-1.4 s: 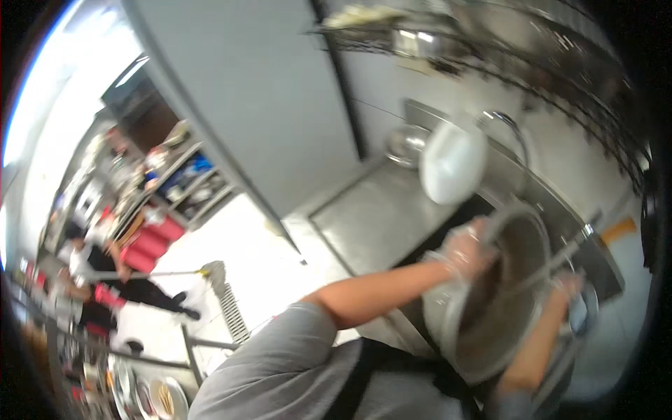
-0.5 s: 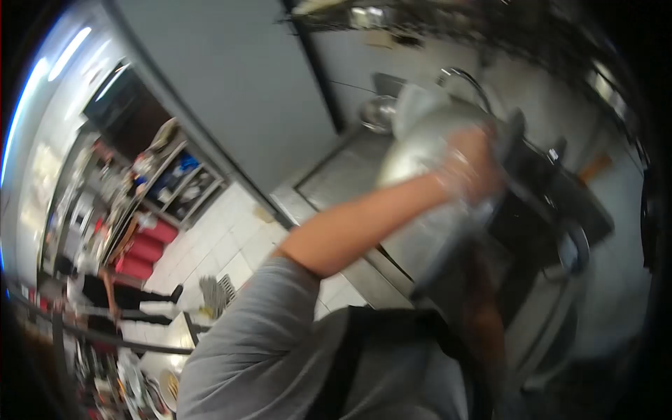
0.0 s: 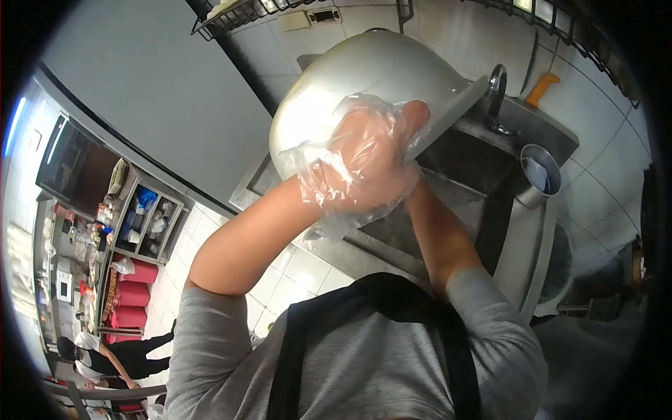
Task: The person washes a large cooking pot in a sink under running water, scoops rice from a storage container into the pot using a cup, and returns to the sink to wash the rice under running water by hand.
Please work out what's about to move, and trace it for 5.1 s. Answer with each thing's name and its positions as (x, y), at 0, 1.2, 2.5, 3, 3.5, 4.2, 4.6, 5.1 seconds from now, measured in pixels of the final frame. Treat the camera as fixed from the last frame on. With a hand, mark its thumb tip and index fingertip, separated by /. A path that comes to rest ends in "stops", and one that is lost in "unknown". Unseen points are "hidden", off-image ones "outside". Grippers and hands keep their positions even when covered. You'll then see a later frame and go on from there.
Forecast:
large metal cooking pot: (373, 121) (277, 180) stops
left hand: (403, 160)/(415, 125) (184, 190)/(181, 183) (385, 113)/(383, 102) (417, 171)/(423, 174) (439, 180)/(411, 151) (417, 174)/(422, 178) (438, 183)/(444, 189) (453, 234)/(458, 206)
right hand: (403, 141)/(396, 142) (369, 121)/(367, 122) (449, 124)/(416, 93) (461, 104)/(422, 67) (501, 111)/(439, 47) (445, 104)/(444, 109) (426, 167)/(418, 229) (428, 93)/(396, 79)

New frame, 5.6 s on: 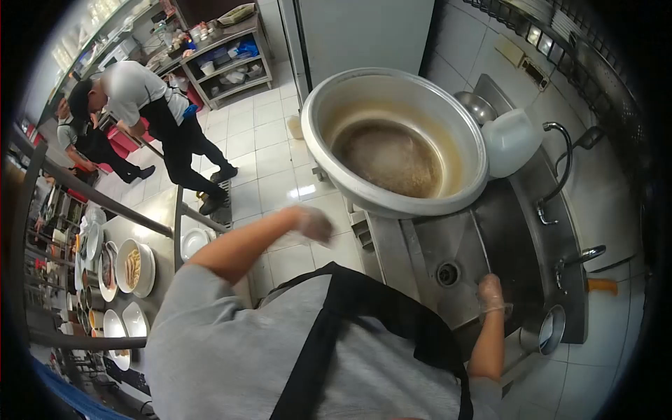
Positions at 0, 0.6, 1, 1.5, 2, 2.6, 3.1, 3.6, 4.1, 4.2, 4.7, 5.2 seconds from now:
large metal cooking pot: (394, 145) (349, 133) (226, 129) (219, 103) (213, 90) (199, 75) (183, 82) (165, 93) (145, 110) (141, 114) (121, 131) (102, 144)
left hand: (326, 238)/(328, 234) (268, 125)/(270, 119) (162, 113)/(164, 112) (196, 85)/(196, 86) (205, 74)/(205, 76) (192, 64)/(190, 67) (173, 77)/(173, 78) (152, 93)/(152, 94) (134, 111)/(135, 111) (131, 115)/(131, 115) (109, 133)/(110, 133) (94, 145)/(93, 147)
right hand: (482, 282)/(482, 282) (434, 141)/(443, 134) (303, 128)/(317, 129) (286, 118)/(288, 126) (275, 94)/(278, 97) (264, 77)/(267, 80) (229, 65)/(235, 67) (227, 76)/(230, 77) (172, 84)/(174, 85) (179, 86)/(180, 87) (162, 102)/(164, 102) (126, 128)/(127, 128)

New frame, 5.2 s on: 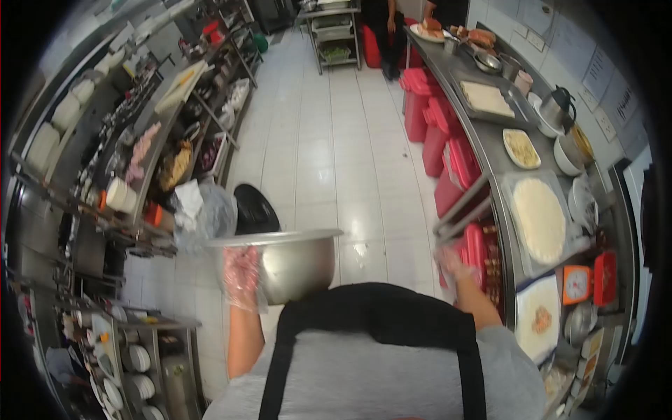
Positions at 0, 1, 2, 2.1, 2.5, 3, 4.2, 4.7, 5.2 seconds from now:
large metal cooking pot: (278, 264) (325, 76) (346, 54) (343, 53) (335, 50) (327, 50) (326, 64) stops
red plastic rice bin: (436, 147) (436, 147) (436, 147) (430, 147) (423, 147) (408, 149) (409, 157) stops
red plastic bin lid: (443, 118) (443, 118) (443, 118) (437, 125) (422, 121) (408, 122) (410, 129) stops
left hand: (238, 250)/(232, 241) (301, 65)/(303, 66) (325, 42)/(327, 44) (324, 41)/(326, 42) (317, 38)/(317, 38) (312, 38)/(311, 39) (309, 48)/(313, 54) (307, 46)/(309, 53) (306, 48)/(306, 54)
right hand: (437, 255)/(437, 258) (439, 116)/(431, 117) (444, 137)/(442, 137) (439, 143)/(436, 141) (413, 144)/(409, 142) (397, 146)/(393, 149) (387, 152)/(384, 159) stops

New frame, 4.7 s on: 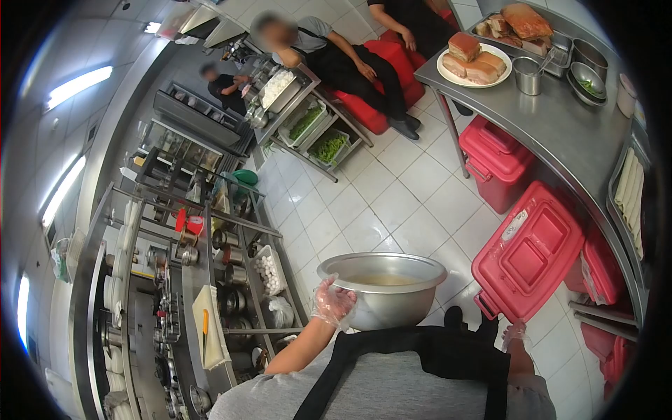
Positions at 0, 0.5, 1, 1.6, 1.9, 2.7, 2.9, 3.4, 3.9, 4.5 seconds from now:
large metal cooking pot: (382, 289) (386, 293) (387, 298) (386, 302) (386, 301) (379, 296) (390, 301) (438, 303) (513, 286) (490, 261)
red plastic rice bin: (525, 262) (524, 262) (524, 261) (524, 262) (522, 265) (534, 250) stops
red plastic bin lid: (527, 252) (527, 253) (528, 251) (528, 254) (533, 260) (555, 255) (576, 261) (600, 273) (593, 270) (601, 263)
left hand: (333, 276)/(346, 282) (333, 280)/(342, 289) (333, 285)/(346, 290) (330, 290)/(344, 291) (320, 290)/(335, 292) (307, 296)/(321, 305) (312, 302)/(328, 308) (354, 318)/(373, 319) (451, 261)/(453, 259) (443, 311)/(445, 311)
right hand: (522, 317)/(516, 320) (522, 318)/(515, 321) (522, 317)/(516, 320) (528, 316)/(523, 312) (538, 321)/(528, 313) (578, 281)/(564, 274) (598, 285)/(587, 276) (621, 281)/(616, 281) (602, 276)/(604, 277) (593, 315)/(595, 314)

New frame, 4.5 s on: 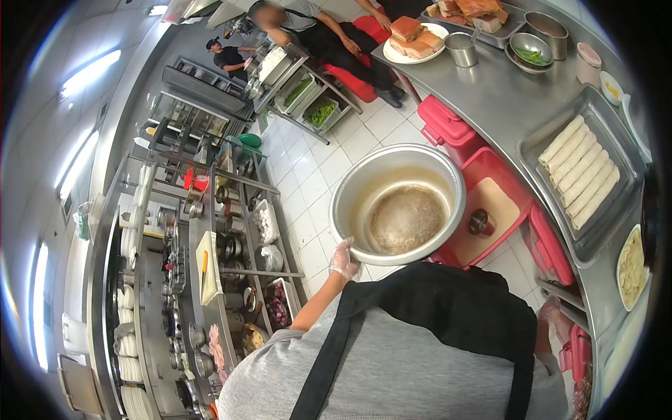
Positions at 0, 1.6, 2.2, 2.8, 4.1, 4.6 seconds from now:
large metal cooking pot: (398, 205) (395, 238) (393, 240) (392, 237) (397, 216) (398, 221)
steel scooping cup: (481, 223) (479, 211) (481, 205) (462, 218) (397, 153) (407, 166)
left hand: (352, 239)/(355, 240) (342, 257)/(336, 251) (336, 242)/(332, 239) (334, 235)/(330, 232) (357, 230)/(352, 228) (355, 232)/(351, 232)
right hand: (548, 295)/(552, 295) (492, 210)/(490, 212) (488, 212)/(498, 204) (458, 220)/(466, 212) (414, 179)/(426, 157) (422, 185)/(419, 164)

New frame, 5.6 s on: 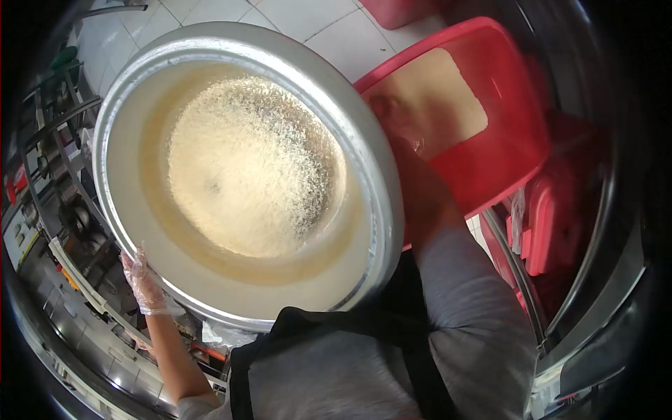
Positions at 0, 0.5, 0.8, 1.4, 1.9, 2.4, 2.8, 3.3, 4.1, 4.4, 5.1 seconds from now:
large metal cooking pot: (249, 176) (253, 183) (247, 196) (217, 259) (238, 220) (261, 176) (257, 179) (261, 183) (241, 223) (233, 240) (257, 173)
steel scooping cup: (384, 111) (429, 135) (511, 179) hidden (314, 239) (454, 70) (401, 133) (418, 146) outside hidden (436, 64)
left hand: (139, 249)/(134, 237) (152, 259)/(148, 251) (161, 257)/(155, 250) (161, 268)/(155, 258) (171, 256)/(161, 247) (148, 252)/(139, 239) (150, 258)/(141, 246) (156, 258)/(148, 248) (173, 257)/(163, 245) (176, 259)/(165, 249) (153, 248)/(143, 236)
right hand: (382, 120)/(383, 94) (438, 158)/(439, 132) (503, 227)/(520, 191) unknown

